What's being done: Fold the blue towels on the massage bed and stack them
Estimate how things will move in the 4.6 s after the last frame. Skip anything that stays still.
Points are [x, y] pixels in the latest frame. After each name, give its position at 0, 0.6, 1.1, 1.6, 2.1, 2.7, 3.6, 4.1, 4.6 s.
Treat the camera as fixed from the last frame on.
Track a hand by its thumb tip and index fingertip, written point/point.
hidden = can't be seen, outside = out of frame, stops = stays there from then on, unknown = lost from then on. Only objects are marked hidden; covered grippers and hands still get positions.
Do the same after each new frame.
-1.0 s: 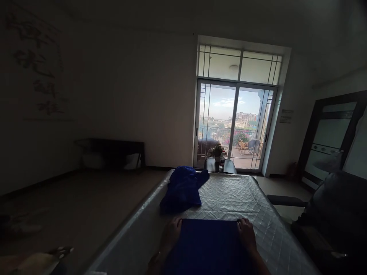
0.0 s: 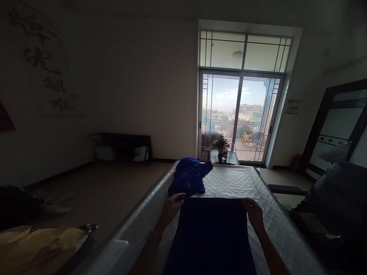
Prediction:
folded blue towel: [212, 234] [222, 222] [219, 236] [214, 234] [216, 235] stops
left hand: [183, 200]/[186, 195] [170, 199]/[170, 194] [179, 195]/[179, 192] [192, 201]/[194, 201] [197, 202]/[201, 198] [215, 212]/[214, 204] [237, 218]/[234, 208] [203, 212]/[197, 204] [225, 216]/[221, 206]
right hand: [244, 201]/[243, 200] [277, 204]/[280, 202] [262, 200]/[260, 198] [243, 205]/[239, 205] [242, 206]/[238, 202] [235, 214]/[236, 205] [237, 217]/[234, 209] [236, 214]/[238, 205] [238, 225]/[239, 214]

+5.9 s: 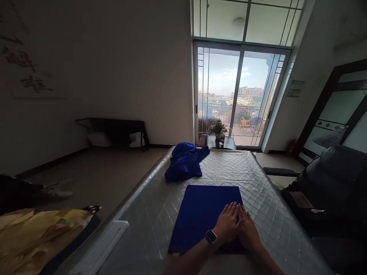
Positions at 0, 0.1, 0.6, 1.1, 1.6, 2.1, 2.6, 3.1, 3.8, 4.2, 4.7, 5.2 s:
left hand: [241, 220]/[239, 206] [240, 220]/[238, 206] [191, 217]/[186, 204] [241, 242]/[240, 222] [188, 243]/[185, 225] [226, 256]/[227, 230] [190, 246]/[186, 227] [197, 252]/[195, 228] [214, 232]/[212, 214] [190, 234]/[185, 216] [224, 220]/[218, 207] [201, 214]/[196, 201]
right hand: [238, 222]/[235, 208] [238, 221]/[235, 208] [235, 219]/[237, 207] [238, 243]/[237, 229] [238, 241]/[239, 225] [236, 248]/[237, 233] [236, 248]/[237, 232] [237, 238]/[238, 224] [235, 227]/[237, 215] [236, 228]/[237, 215] [233, 216]/[234, 205] [233, 216]/[235, 205]

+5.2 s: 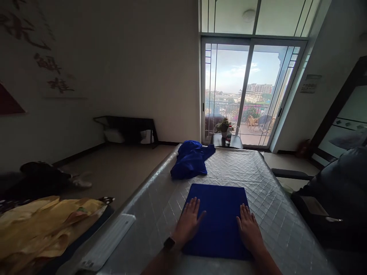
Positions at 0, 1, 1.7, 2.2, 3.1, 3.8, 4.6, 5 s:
left hand: [205, 214]/[200, 200] [221, 208]/[216, 196] [200, 198]/[195, 189] [200, 197]/[194, 189] [238, 200]/[242, 194] [201, 191]/[197, 184] [201, 191]/[195, 184] [201, 191]/[194, 184]
right hand: [238, 219]/[241, 207] [236, 204]/[239, 194] [236, 203]/[239, 194] [236, 196]/[238, 189] [239, 199]/[238, 190] [238, 197]/[238, 189] stops

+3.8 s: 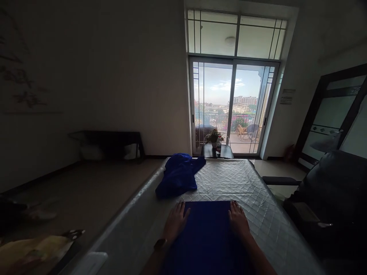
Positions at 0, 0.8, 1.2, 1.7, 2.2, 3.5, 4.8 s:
left hand: [190, 210]/[186, 202] [190, 210]/[183, 202] [189, 210]/[182, 202] [235, 214]/[233, 205] [196, 210]/[191, 202] [194, 210]/[188, 202] [220, 213]/[218, 204]

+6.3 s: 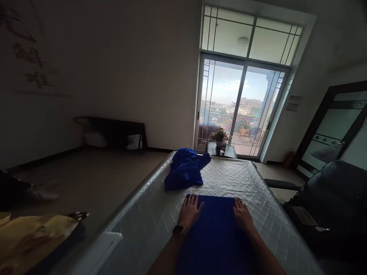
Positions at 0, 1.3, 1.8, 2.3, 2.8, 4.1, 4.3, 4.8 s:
left hand: [204, 203]/[198, 195] [197, 211]/[193, 201] [201, 211]/[194, 200] [240, 226]/[236, 214] [195, 219]/[190, 207] [190, 241]/[182, 223] [211, 246]/[204, 226] [219, 264]/[217, 238]
right hand: [235, 208]/[236, 199] [235, 214]/[237, 204] [237, 224]/[238, 212] [239, 228]/[237, 215] [238, 225]/[239, 213] [241, 249]/[242, 232] [242, 263]/[243, 244] [241, 267]/[241, 248]

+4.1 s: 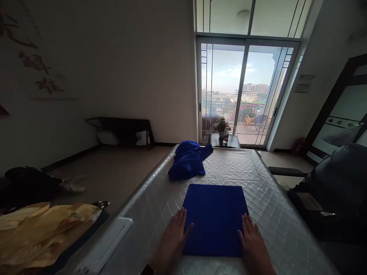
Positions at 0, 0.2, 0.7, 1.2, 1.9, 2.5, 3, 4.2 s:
left hand: [191, 226]/[184, 211] [211, 230]/[205, 213] [218, 246]/[217, 223] [188, 243]/[182, 223] [242, 229]/[239, 213] [197, 206]/[192, 196] [197, 206]/[192, 196] [216, 194]/[212, 187]
right hand: [240, 233]/[242, 218] [241, 245]/[243, 229] [241, 248]/[241, 232] [241, 247]/[242, 232] [238, 225]/[235, 213] [237, 222]/[240, 210] [232, 194]/[235, 187] [233, 196]/[235, 187]

